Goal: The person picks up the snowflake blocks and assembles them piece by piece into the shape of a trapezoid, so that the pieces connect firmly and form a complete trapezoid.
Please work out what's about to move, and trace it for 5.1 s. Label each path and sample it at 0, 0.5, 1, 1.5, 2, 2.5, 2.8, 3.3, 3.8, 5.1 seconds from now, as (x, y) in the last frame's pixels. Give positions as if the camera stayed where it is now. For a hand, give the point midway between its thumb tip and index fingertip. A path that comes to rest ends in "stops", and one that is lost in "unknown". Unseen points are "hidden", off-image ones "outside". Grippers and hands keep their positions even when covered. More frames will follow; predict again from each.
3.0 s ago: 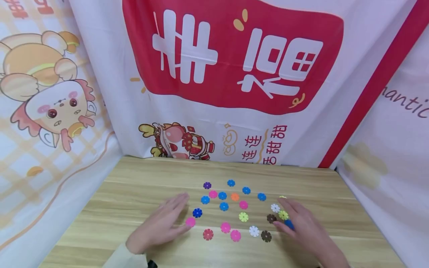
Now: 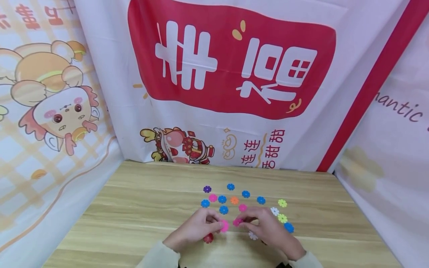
pink snowflake block: (224, 226) (225, 224) (225, 223) (226, 223) (226, 223) (227, 226) (226, 238) (202, 237) (181, 240) (194, 245)
pink snowflake block: (238, 222) (236, 222) (234, 222) (233, 222) (232, 221) (234, 223) (232, 231) (207, 233) (186, 236) (199, 237)
left hand: (222, 223) (221, 220) (222, 220) (222, 220) (223, 219) (227, 223) (231, 228) (209, 225) (187, 227) (201, 234)
right hand: (233, 223) (231, 224) (231, 224) (230, 223) (230, 222) (230, 224) (228, 228) (219, 231) (203, 234) (214, 233)

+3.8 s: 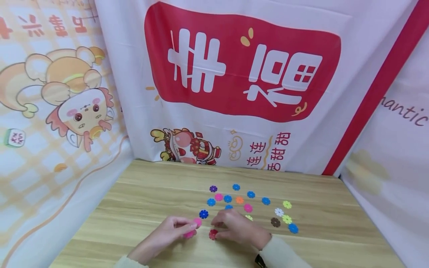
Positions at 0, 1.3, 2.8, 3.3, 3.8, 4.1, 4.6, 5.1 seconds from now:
pink snowflake block: (188, 234) (201, 239) (215, 234) (216, 232) (213, 237) (207, 237) (199, 236) (186, 239)
pink snowflake block: (193, 232) (206, 233) (223, 232) (222, 231) (220, 235) (214, 235) (205, 235) hidden
red snowflake block: (214, 234) (222, 231) (233, 230) (231, 229) (227, 234) (221, 233) (212, 232) (199, 234)
left hand: (194, 223) (207, 230) (223, 233) (224, 232) (222, 237) (221, 234) (214, 232) (200, 234)
right hand: (210, 230) (220, 229) (230, 228) (228, 227) (225, 232) (220, 230) (211, 230) (206, 225)

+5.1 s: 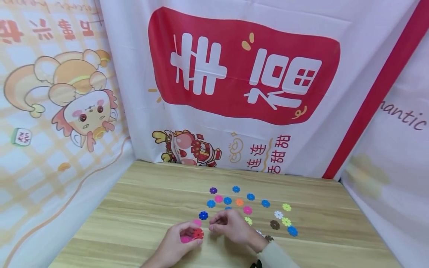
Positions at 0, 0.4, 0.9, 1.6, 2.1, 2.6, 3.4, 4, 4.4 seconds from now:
pink snowflake block: (186, 239) (177, 241) (177, 241) (185, 239) (197, 234) (204, 233) (207, 233) stops
red snowflake block: (198, 234) (190, 235) (189, 236) (197, 234) (209, 231) (217, 230) (221, 230) stops
pink snowflake block: (197, 223) (197, 223) (196, 223) (210, 228) (224, 222) (233, 222) (232, 227) stops
left hand: (199, 234) (192, 235) (191, 237) (199, 235) (210, 232) (218, 230) (222, 232) (224, 233) (223, 230)
right hand: (206, 225) (196, 224) (190, 223) (204, 229) (220, 224) (229, 223) (229, 228) stops

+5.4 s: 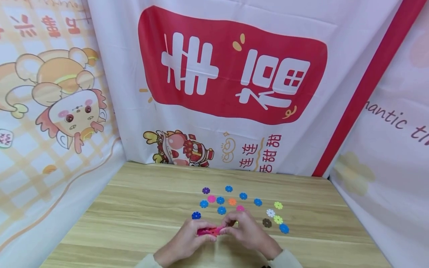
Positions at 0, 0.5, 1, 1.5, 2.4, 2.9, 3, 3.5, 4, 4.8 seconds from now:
pink snowflake block: (200, 232) (198, 254) (188, 256) (185, 255) (187, 255) (192, 251) (193, 250) (197, 247) stops
pink snowflake block: (206, 232) (203, 248) hidden hidden hidden hidden hidden hidden hidden hidden
red snowflake block: (214, 232) (211, 244) (200, 249) hidden hidden hidden hidden hidden hidden hidden
pink snowflake block: (221, 228) (217, 236) (206, 241) (203, 241) (205, 239) (209, 234) (210, 232) (213, 229) (216, 233) (214, 233)
dark blue snowflake block: (196, 216) (196, 216) (196, 216) (196, 216) (203, 219) (217, 216) (219, 216) (224, 222) (225, 229) (220, 231)
left hand: (216, 232) (215, 236) (206, 239) (203, 239) (204, 238) (208, 233) (209, 232) (212, 229) (216, 232) (215, 232)
right hand: (217, 231) (213, 236) (210, 231) (196, 216) (200, 218) (215, 215) (218, 216) (222, 221) (223, 227) (218, 229)

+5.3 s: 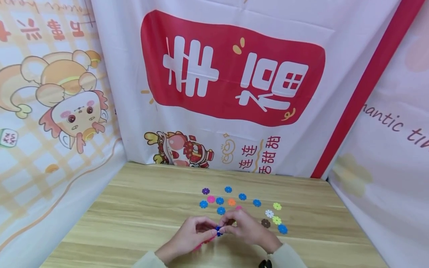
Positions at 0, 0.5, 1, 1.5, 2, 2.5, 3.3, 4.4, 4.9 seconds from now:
pink snowflake block: (197, 248) (193, 249) (188, 250) (190, 248) (192, 248) (194, 248) (194, 249) (195, 254) (195, 253)
white snowflake block: (249, 235) (249, 235) (249, 235) (248, 233) (248, 235) (240, 223) (228, 219) (226, 223) (225, 225)
right hand: (215, 229) (213, 227) (231, 215) (243, 231) (245, 233) (239, 222) (226, 219) (223, 223) (222, 225)

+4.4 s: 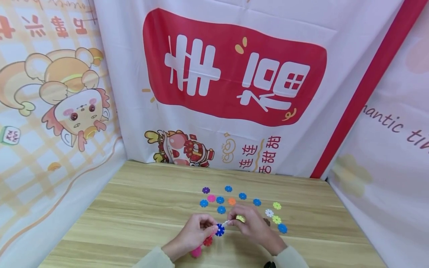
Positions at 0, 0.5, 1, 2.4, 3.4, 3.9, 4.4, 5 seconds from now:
dark blue snowflake block: (219, 230) (220, 231) (219, 235) (219, 233) (221, 245) (223, 245) (217, 239) (218, 234)
white snowflake block: (227, 223) (226, 224) (226, 228) (224, 225) (229, 245) (226, 240) (224, 235) (225, 230)
brown snowflake block: hidden hidden hidden (259, 236) (249, 233) (245, 231) (239, 226) (235, 224)
left hand: (215, 226) (216, 227) (222, 224) (223, 223) (230, 247) (229, 247) (222, 234) (222, 226)
right hand: (224, 222) (223, 225) (222, 227) (255, 238) (247, 232) (244, 230) (237, 225) (233, 223)

